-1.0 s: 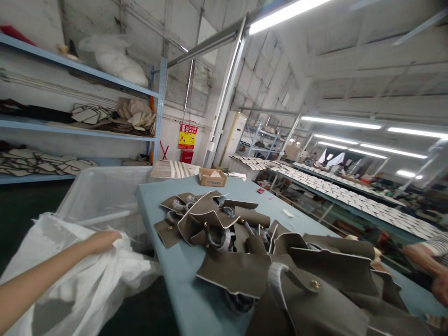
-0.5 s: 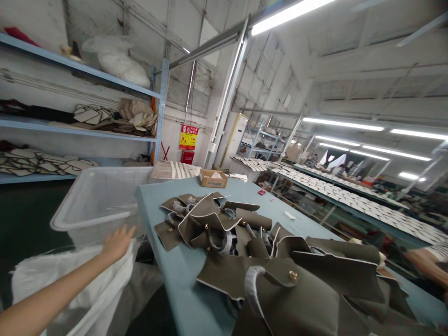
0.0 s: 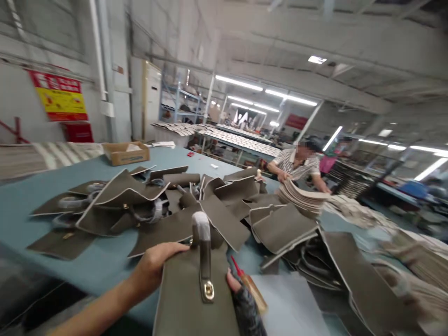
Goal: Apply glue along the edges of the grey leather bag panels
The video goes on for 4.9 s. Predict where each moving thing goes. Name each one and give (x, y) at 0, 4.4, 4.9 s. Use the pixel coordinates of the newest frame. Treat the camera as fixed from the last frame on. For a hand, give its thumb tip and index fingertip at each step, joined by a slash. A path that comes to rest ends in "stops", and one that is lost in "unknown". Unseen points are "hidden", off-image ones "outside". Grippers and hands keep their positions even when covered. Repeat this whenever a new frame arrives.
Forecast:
glue bottle with red nozzle: (252, 291) hidden outside
grey leather bag panel: (196, 294) (220, 283) (220, 284)
left hand: (179, 262)/(187, 249) (241, 315)/(241, 298) (240, 311)/(241, 301)

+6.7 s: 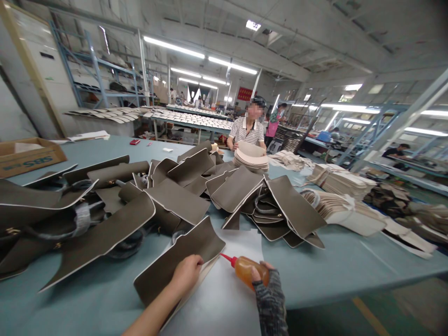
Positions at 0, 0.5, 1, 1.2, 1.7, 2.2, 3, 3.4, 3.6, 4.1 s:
glue bottle with red nozzle: (249, 272) (247, 272) (246, 271) (245, 272) (239, 286) (230, 305) (244, 312) (258, 285) (253, 285) (256, 287)
grey leather bag panel: (178, 262) (178, 262) (177, 262) (177, 262) (178, 262) (180, 262) (182, 265) (181, 263) (182, 269) (230, 203)
left hand: (198, 267)/(204, 268) (198, 267)/(204, 268) (198, 267)/(204, 268) (198, 268)/(204, 268) (199, 268)/(204, 268) (200, 268)/(205, 268) (201, 269)/(206, 270) (205, 278)/(210, 279) (177, 258)/(185, 240) (207, 199)/(210, 197)
right hand: (253, 265)/(261, 264) (251, 266)/(259, 263) (251, 269)/(259, 264) (249, 272)/(256, 264) (245, 281)/(252, 275) (237, 298)/(243, 290) (254, 294)/(249, 294) (268, 289)/(255, 276) (260, 281)/(247, 275) (269, 289)/(252, 275)

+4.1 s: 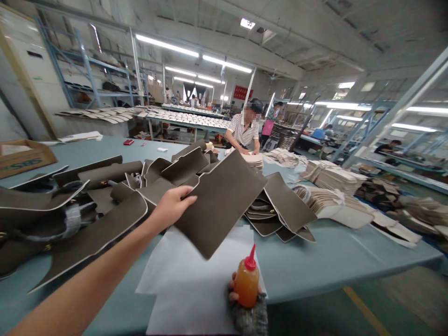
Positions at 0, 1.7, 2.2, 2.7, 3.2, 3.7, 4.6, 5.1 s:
glue bottle with red nozzle: (246, 281) (243, 268) (239, 270) (234, 272) (228, 261) (225, 256) (225, 261) (221, 280)
grey leather bag panel: (221, 201) (215, 186) stops
grey leather bag panel: (91, 238) (177, 269) (177, 267) (175, 268) (161, 270) stops
left hand: (196, 197)/(199, 195) (196, 268)/(196, 265) (198, 261)/(192, 255) (193, 260)/(190, 256) (178, 270)/(188, 268) (179, 271)/(190, 269) (180, 271)/(190, 270) (184, 271)/(190, 271)
right hand: (258, 282)/(243, 269) (249, 268)/(241, 265) unknown

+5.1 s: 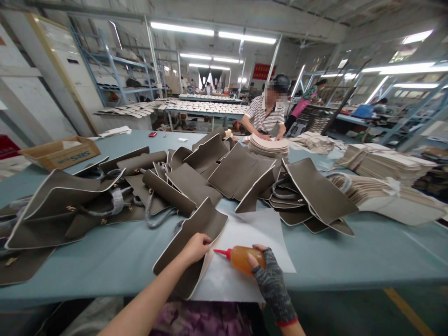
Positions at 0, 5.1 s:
glue bottle with red nozzle: (245, 259) (252, 246)
grey leather bag panel: (191, 245) (208, 170)
grey leather bag panel: (169, 191) (133, 191)
left hand: (209, 248)/(214, 249) (151, 204)/(166, 189)
right hand: (251, 254)/(255, 248) (260, 241)/(248, 238)

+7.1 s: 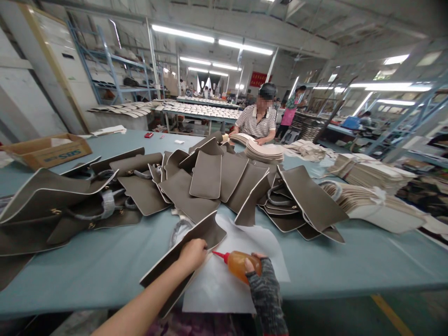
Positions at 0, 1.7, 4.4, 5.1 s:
glue bottle with red nozzle: (242, 265) hidden (251, 270) (245, 266)
grey leather bag panel: (182, 254) (188, 259) (228, 186) (228, 186)
grey leather bag panel: (187, 196) (187, 196) (172, 253) (168, 244)
left hand: (205, 252)/(208, 250) (205, 259)/(211, 260) (139, 242)/(154, 244) (191, 236)/(191, 238)

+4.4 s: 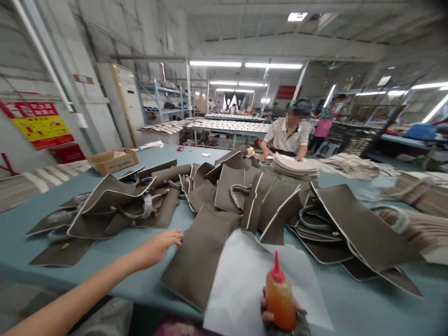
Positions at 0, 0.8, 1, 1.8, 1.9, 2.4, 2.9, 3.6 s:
glue bottle with red nozzle: (279, 299) (272, 293) (269, 287) (256, 264) (255, 264) (252, 276) (244, 296) (234, 321)
grey leather bag panel: (199, 257) (193, 251) (191, 262) (192, 260) stops
left hand: (171, 242)/(183, 247) (215, 246)/(215, 248) (214, 254)/(218, 257) (216, 255)/(219, 258) (216, 255)/(219, 259) (216, 256)/(219, 260) stops

